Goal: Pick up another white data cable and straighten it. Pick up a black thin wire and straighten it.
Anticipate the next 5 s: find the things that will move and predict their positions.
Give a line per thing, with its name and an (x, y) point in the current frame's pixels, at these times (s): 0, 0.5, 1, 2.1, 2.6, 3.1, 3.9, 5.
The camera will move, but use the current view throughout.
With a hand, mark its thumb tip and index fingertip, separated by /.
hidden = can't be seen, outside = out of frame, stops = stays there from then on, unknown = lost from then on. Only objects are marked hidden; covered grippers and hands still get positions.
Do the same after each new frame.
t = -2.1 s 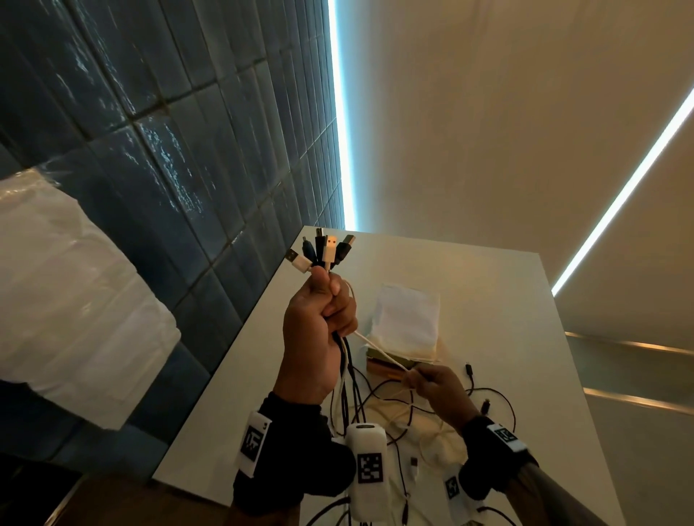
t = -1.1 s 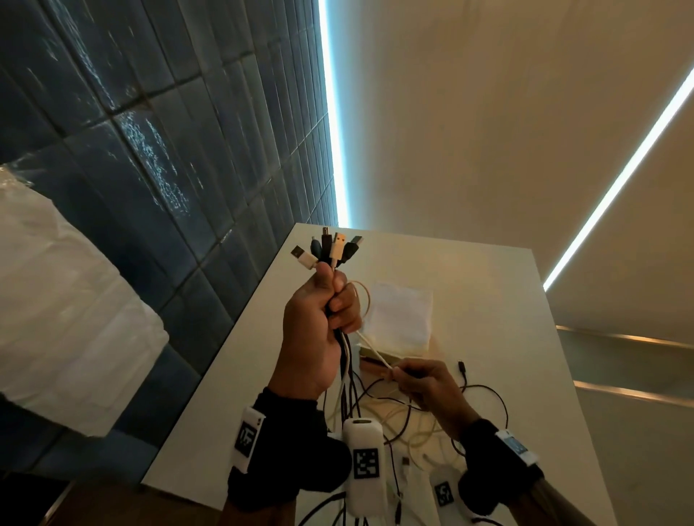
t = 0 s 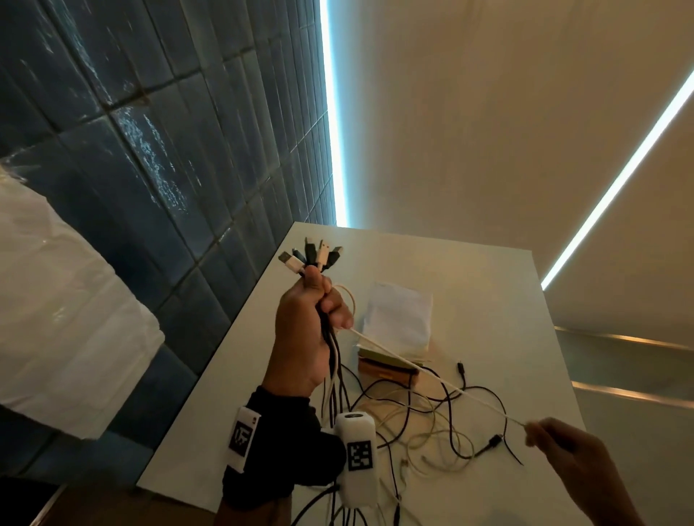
bundle of black and white cables: (322, 309) hidden hidden (391, 311) (343, 324) hidden hidden (377, 317)
white data cable: (434, 375) hidden hidden (465, 422) (419, 393) hidden hidden hidden
thin black wire: (486, 388) (486, 388) (486, 388) (486, 388) (486, 388) (486, 388) (486, 388) (503, 372)

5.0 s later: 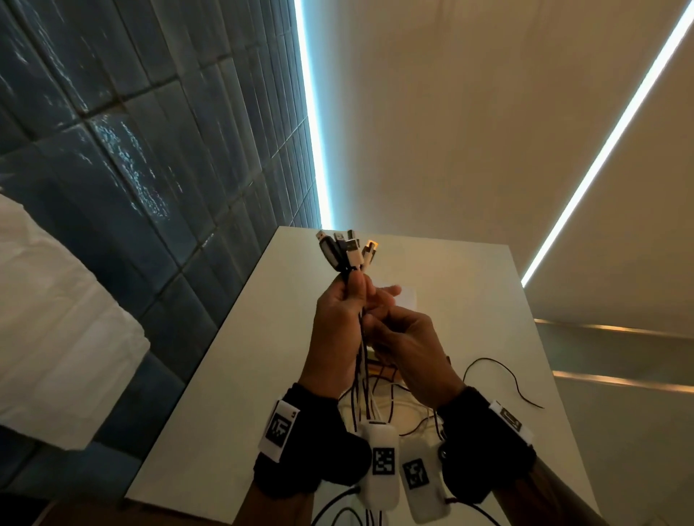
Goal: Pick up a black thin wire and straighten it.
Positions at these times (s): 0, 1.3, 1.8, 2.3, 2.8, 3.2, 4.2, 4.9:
bundle of black and white cables: (358, 309) (297, 310) (329, 316) (312, 309) (285, 304) (318, 321) (298, 307) (333, 303)
thin black wire: (483, 359) (407, 367) (357, 308) (363, 352) (360, 365) (355, 302) (368, 349) (409, 334)
left hand: (354, 272)/(374, 293) (288, 269)/(314, 291) (323, 281)/(343, 290) (306, 267)/(310, 288) (275, 258)/(290, 284) (309, 286)/(326, 297) (282, 253)/(291, 280) (336, 259)/(339, 281)
right hand: (369, 319)/(361, 329) (377, 379)/(375, 397) (361, 307)/(359, 326) (372, 359)/(374, 377) (383, 385)/(384, 402) (365, 308)/(363, 322) (402, 374)/(402, 393) (457, 339)/(450, 354)

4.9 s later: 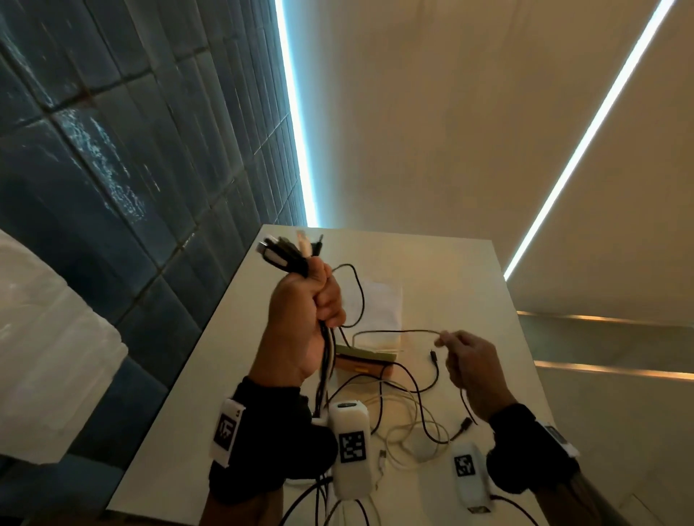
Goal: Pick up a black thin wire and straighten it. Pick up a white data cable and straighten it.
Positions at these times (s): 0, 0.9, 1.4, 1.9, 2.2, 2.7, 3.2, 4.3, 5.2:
bundle of black and white cables: (318, 304) (318, 313) (333, 312) (348, 311) (348, 321) (323, 304) (354, 305) (292, 325) (346, 329)
thin black wire: (396, 331) (392, 343) (395, 371) (398, 407) (378, 342) (420, 367) hidden hidden hidden
white data cable: (414, 436) (414, 436) (414, 436) (414, 436) (414, 436) (414, 436) (414, 436) (414, 436) (380, 372)
left hand: (320, 259)/(323, 281) (314, 276)/(326, 292) unknown
right hand: (443, 335)/(436, 350) (447, 373)/(449, 394) unknown

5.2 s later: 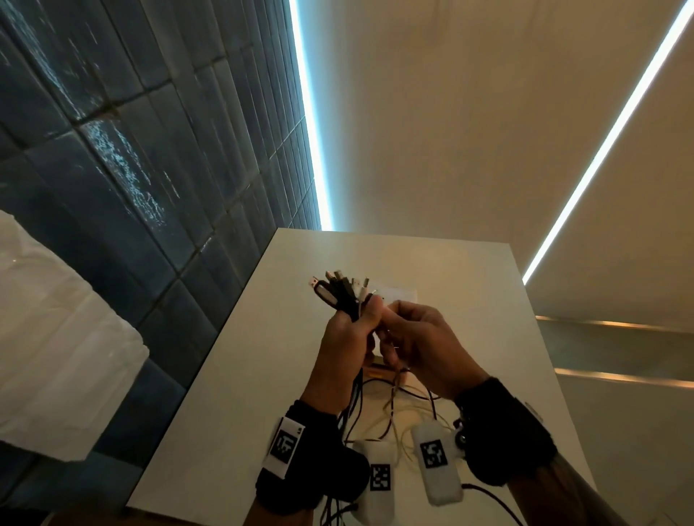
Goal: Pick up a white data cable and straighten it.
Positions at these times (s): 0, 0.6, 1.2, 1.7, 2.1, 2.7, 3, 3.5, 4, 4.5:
bundle of black and white cables: (360, 336) (352, 330) (324, 335) (309, 337) (332, 338) (306, 337) (298, 335) (337, 339) (323, 327) (302, 326)
white data cable: (395, 385) (411, 410) (364, 380) (373, 381) (352, 343) (360, 387) (361, 391) (364, 326) (370, 376) (360, 383)
left hand: (377, 298)/(384, 313) (349, 284)/(367, 312) (320, 283)/(326, 318) (295, 284)/(310, 316) (318, 289)/(361, 298) (289, 284)/(302, 309) (284, 281)/(300, 313) (320, 287)/(347, 295) (312, 271)/(324, 302) (287, 272)/(300, 303)
right hand: (381, 310)/(378, 324) (367, 320)/(361, 340) (373, 383)/(378, 409) (402, 386)/(400, 405) (361, 346)/(361, 364) (384, 403)/(387, 421) (396, 414)/(397, 428) (379, 332)/(380, 350) (387, 387)/(388, 408) (396, 407)/(396, 425)

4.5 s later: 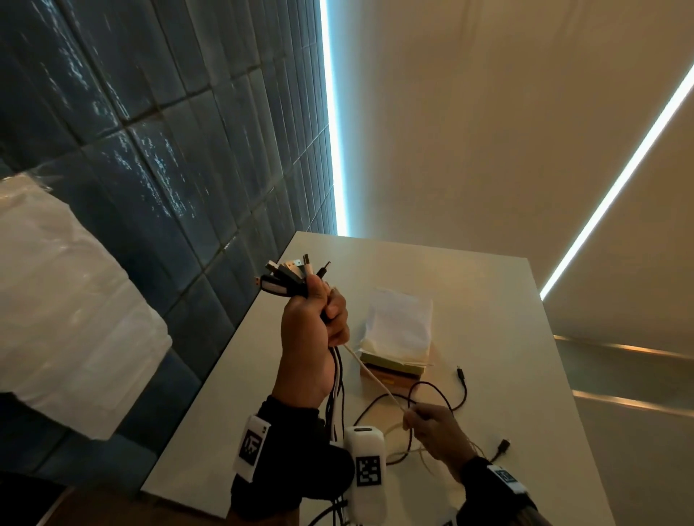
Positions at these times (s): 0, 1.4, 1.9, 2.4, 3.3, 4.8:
bundle of black and white cables: (326, 323) (306, 317) (330, 332) (319, 323) (330, 334) (340, 332)
white data cable: (380, 382) (367, 373) (357, 312) (361, 360) (358, 299) (352, 328)
left hand: (314, 271)/(326, 301) (290, 261)/(302, 287) (316, 285)/(336, 303) (304, 270)/(319, 296) (313, 284)/(338, 306) (328, 283)/(355, 304)
right hand: (409, 413)/(408, 430) (397, 407)/(395, 422) (372, 320)/(367, 328) (383, 388)/(380, 403) (376, 315)/(369, 329) (365, 343)/(365, 352)

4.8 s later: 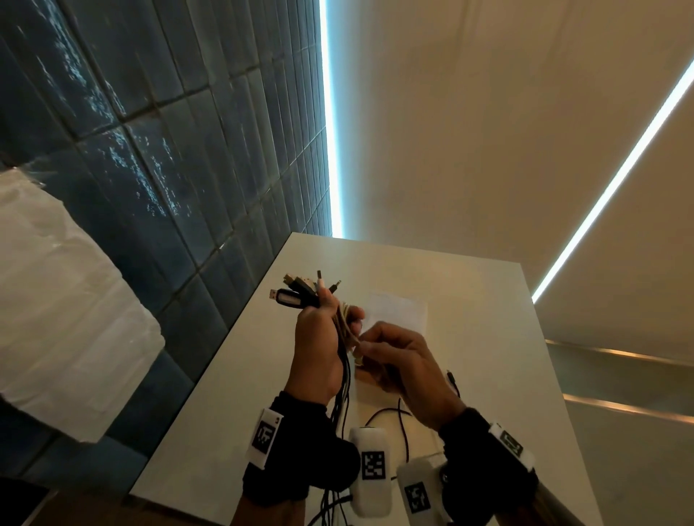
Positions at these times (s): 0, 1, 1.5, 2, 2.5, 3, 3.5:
white data cable: (349, 331) (350, 338) (357, 332) (363, 356) (370, 334) (368, 333) (365, 345)
left hand: (326, 285)/(352, 307) (319, 283)/(331, 315) (336, 278)/(355, 299) (324, 274)/(332, 303) (325, 292)/(342, 316) (330, 283)/(339, 303) (327, 286)/(336, 313)
right hand: (363, 346)/(362, 355) (390, 370)/(388, 379) (374, 355)/(369, 364) (390, 393)/(387, 411) (400, 343)/(397, 354) (383, 360)/(383, 382) (401, 385)/(403, 413)

